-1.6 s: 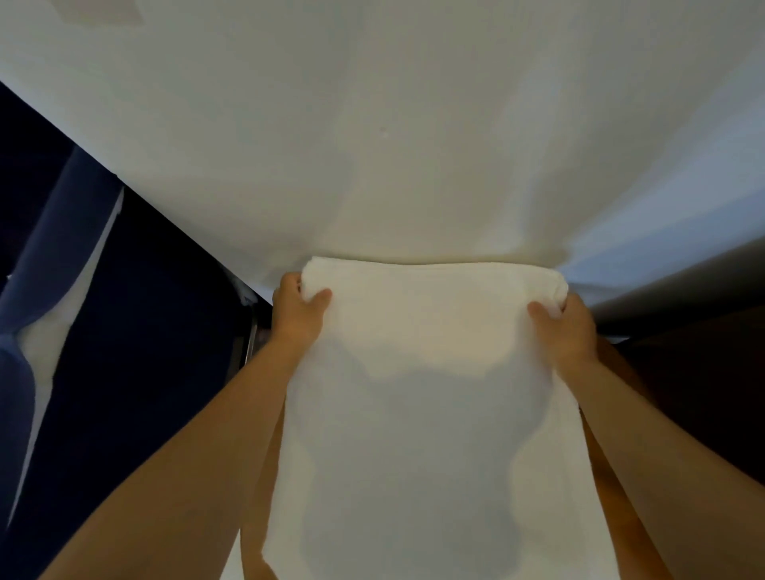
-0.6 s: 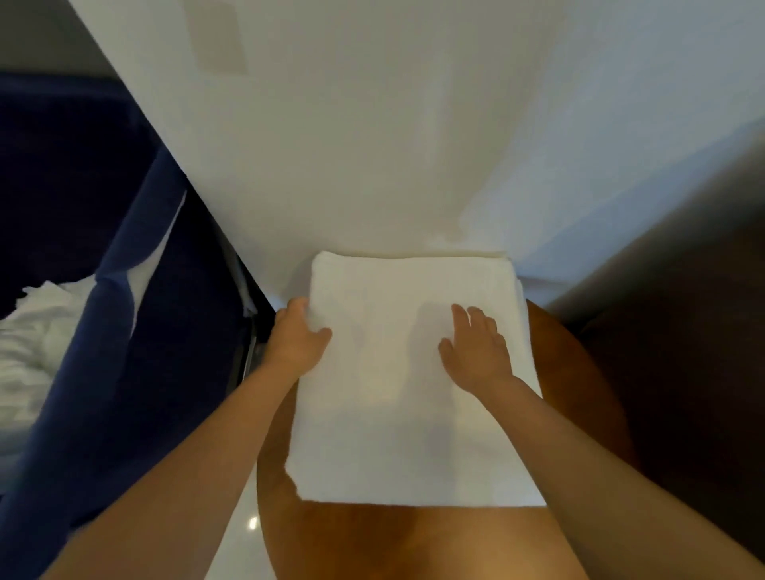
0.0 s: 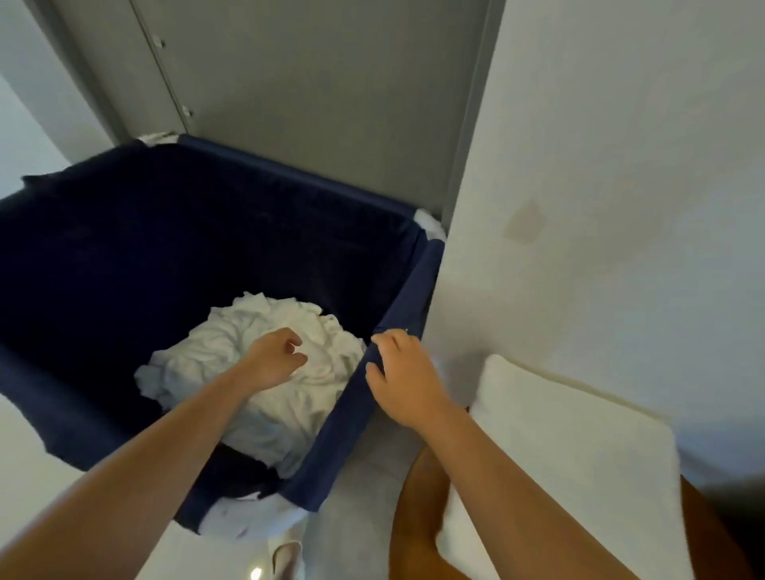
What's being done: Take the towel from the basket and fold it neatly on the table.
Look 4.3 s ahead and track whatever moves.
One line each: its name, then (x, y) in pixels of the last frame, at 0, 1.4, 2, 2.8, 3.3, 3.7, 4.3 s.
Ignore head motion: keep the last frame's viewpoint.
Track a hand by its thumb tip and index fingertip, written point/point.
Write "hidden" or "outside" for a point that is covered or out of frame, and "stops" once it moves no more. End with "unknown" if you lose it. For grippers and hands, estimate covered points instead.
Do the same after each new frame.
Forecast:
white towel: hidden (224, 350) (235, 270) (342, 366) (510, 309) (755, 365) outside
left hand: (304, 357)/(299, 344) (222, 347)/(219, 347) (238, 250)/(240, 227) (458, 202)/(433, 190) (627, 241)/(624, 163) (743, 310)/(725, 290) outside
right hand: (367, 356)/(371, 333) (249, 342)/(256, 332) (242, 251)/(250, 246) (500, 298)/(591, 140) (756, 170)/outside outside outside

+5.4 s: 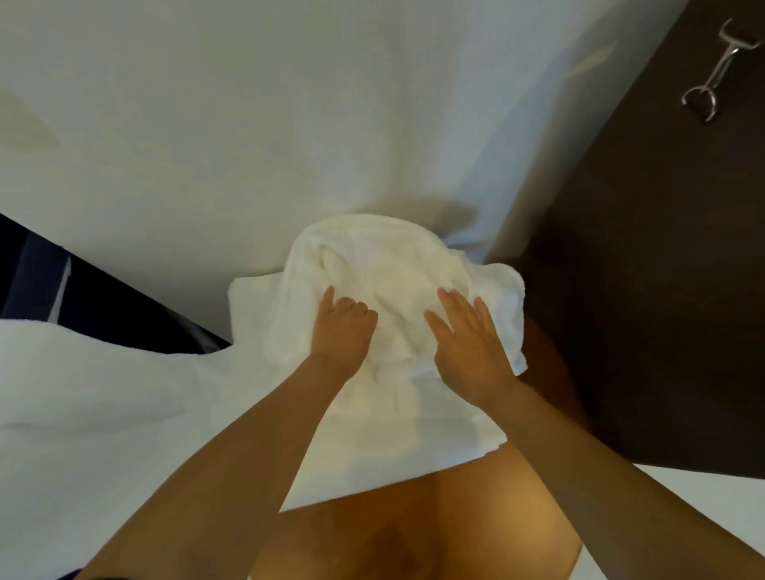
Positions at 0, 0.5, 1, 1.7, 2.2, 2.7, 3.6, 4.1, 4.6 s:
white towel: (341, 359) (330, 376) (244, 430) (233, 361) (180, 476) (234, 430) (261, 437) (282, 449) (344, 363)
left hand: (364, 320)/(370, 313) (354, 259)/(349, 281) (350, 220)/(310, 249) outside (150, 137)/(80, 113) (93, 160)/(118, 214) (168, 82)/(217, 97) (271, 88)/(282, 127) (156, 132)/(177, 171)
right hand: (426, 333)/(429, 312) (426, 303)/(429, 293) (340, 193)/(350, 216) (396, 50)/(407, 104) (152, 123)/(215, 190) (292, 216)/(260, 89) outside/(398, 68) (319, 173)/(289, 154) (547, 95)/(567, 77)

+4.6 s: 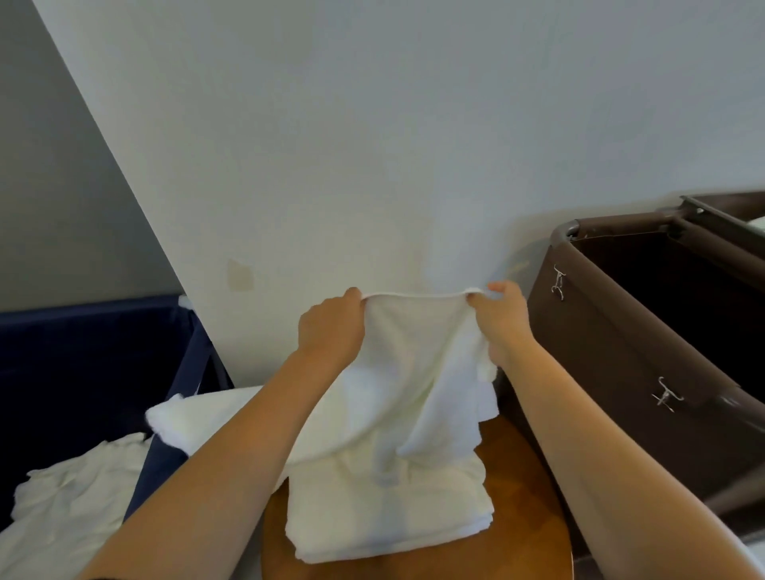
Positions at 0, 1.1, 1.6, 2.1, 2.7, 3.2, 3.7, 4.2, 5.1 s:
white towel: (400, 383) (395, 427) (392, 426) (396, 428) (382, 413) (372, 412) (363, 411) (358, 330) (366, 230)
left hand: (354, 294)/(349, 305) (395, 354)/(411, 338) (382, 370)/(382, 344) (387, 371)/(382, 346) (328, 349)/(338, 338) (312, 339)/(305, 334) (303, 340)/(302, 332) (300, 182)/(264, 172) outside
right hand: (472, 291)/(479, 286) (395, 349)/(398, 358) (408, 341)/(406, 350) (403, 342)/(403, 352) (419, 358)/(421, 378) (413, 372)/(405, 382) (416, 380)/(415, 384) (451, 188)/(442, 185) outside/(426, 34)

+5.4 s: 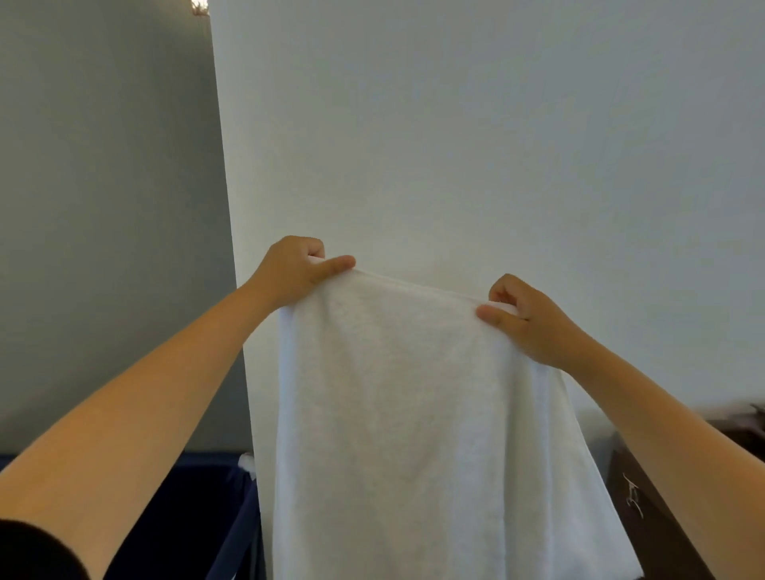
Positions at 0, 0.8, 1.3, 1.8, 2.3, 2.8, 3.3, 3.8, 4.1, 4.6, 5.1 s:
white towel: (430, 448) (419, 491) (421, 515) outside outside outside outside outside outside outside outside
left hand: (355, 255)/(308, 262) (359, 296)/(325, 298) (369, 324)/(332, 321) (370, 397)/(353, 388) (410, 506)/(401, 523) (425, 509)/(403, 508) (411, 497)/(394, 506) (388, 503)/(384, 503) (370, 491)/(365, 491) (367, 470)/(349, 466) (348, 455)/(336, 419)
right hand: (477, 305)/(491, 309) (464, 384)/(479, 391) (472, 412)/(493, 421) (461, 449)/(457, 451) (425, 506)/(428, 501) (457, 549)/(461, 529) (471, 571)/outside (455, 555)/outside (477, 533)/(476, 559) (466, 505)/(482, 514) (449, 468)/(465, 483)

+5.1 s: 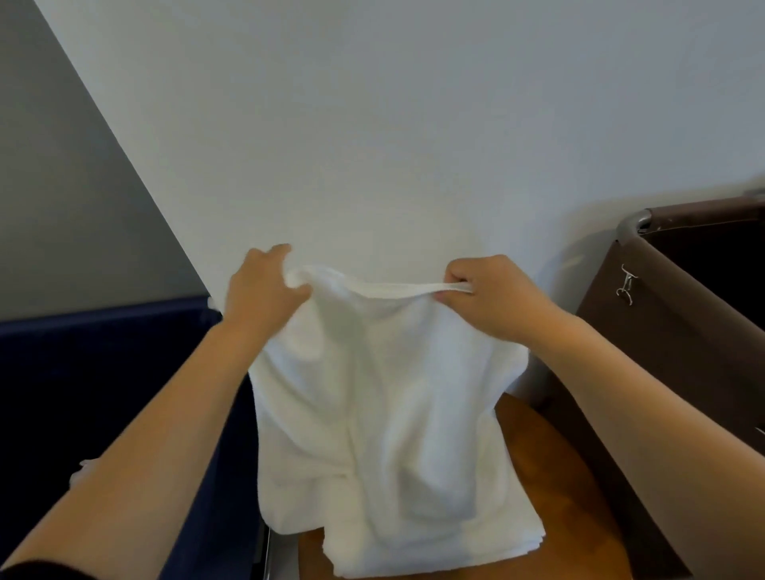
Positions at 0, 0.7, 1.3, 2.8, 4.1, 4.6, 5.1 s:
white towel: (382, 407) (401, 436) (389, 426) (397, 454) (397, 458) (389, 452) (377, 333)
left hand: (311, 285)/(289, 246) (411, 291)/(380, 313) (336, 297)/(310, 320) (377, 430)/(374, 421) (356, 409)/(354, 371) (335, 356)/(329, 361) (234, 202)/(244, 218)
right hand: (433, 285)/(453, 299) (448, 365)/(448, 370) (487, 327)/(507, 350) (430, 508)/(433, 503) (450, 523)/(450, 514) (468, 495)/(464, 483) (540, 227)/(531, 230)

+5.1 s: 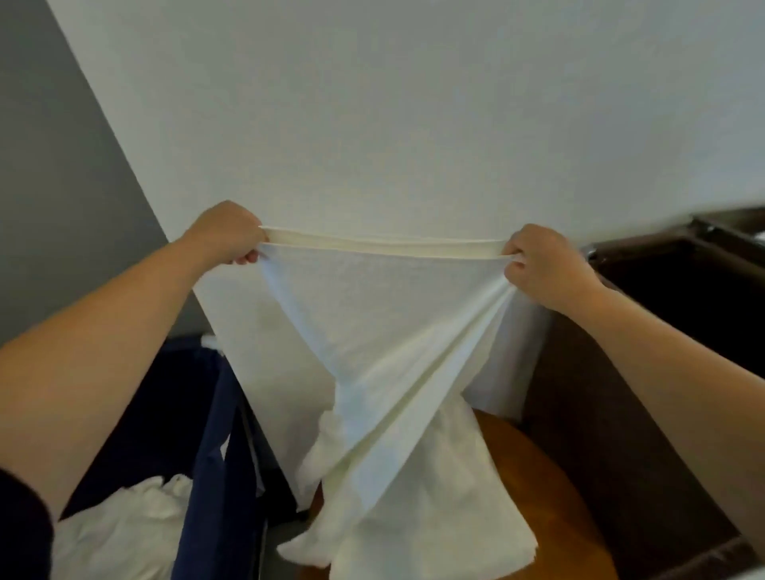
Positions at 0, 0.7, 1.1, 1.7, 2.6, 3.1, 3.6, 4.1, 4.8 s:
white towel: (382, 353) (381, 199) (380, 204) (387, 203) (365, 230) (484, 499) outside (420, 473) (402, 479)
left hand: (253, 243)/(259, 256) outside outside outside outside (290, 360)/(280, 355) (339, 563)/(333, 577) (315, 386)/(311, 390) (344, 426)/(337, 428)
right hand: (512, 257)/(505, 260) outside outside outside outside (661, 316)/(676, 337) (605, 498)/(627, 511) (489, 363)/(496, 366) (389, 445)/(401, 415)

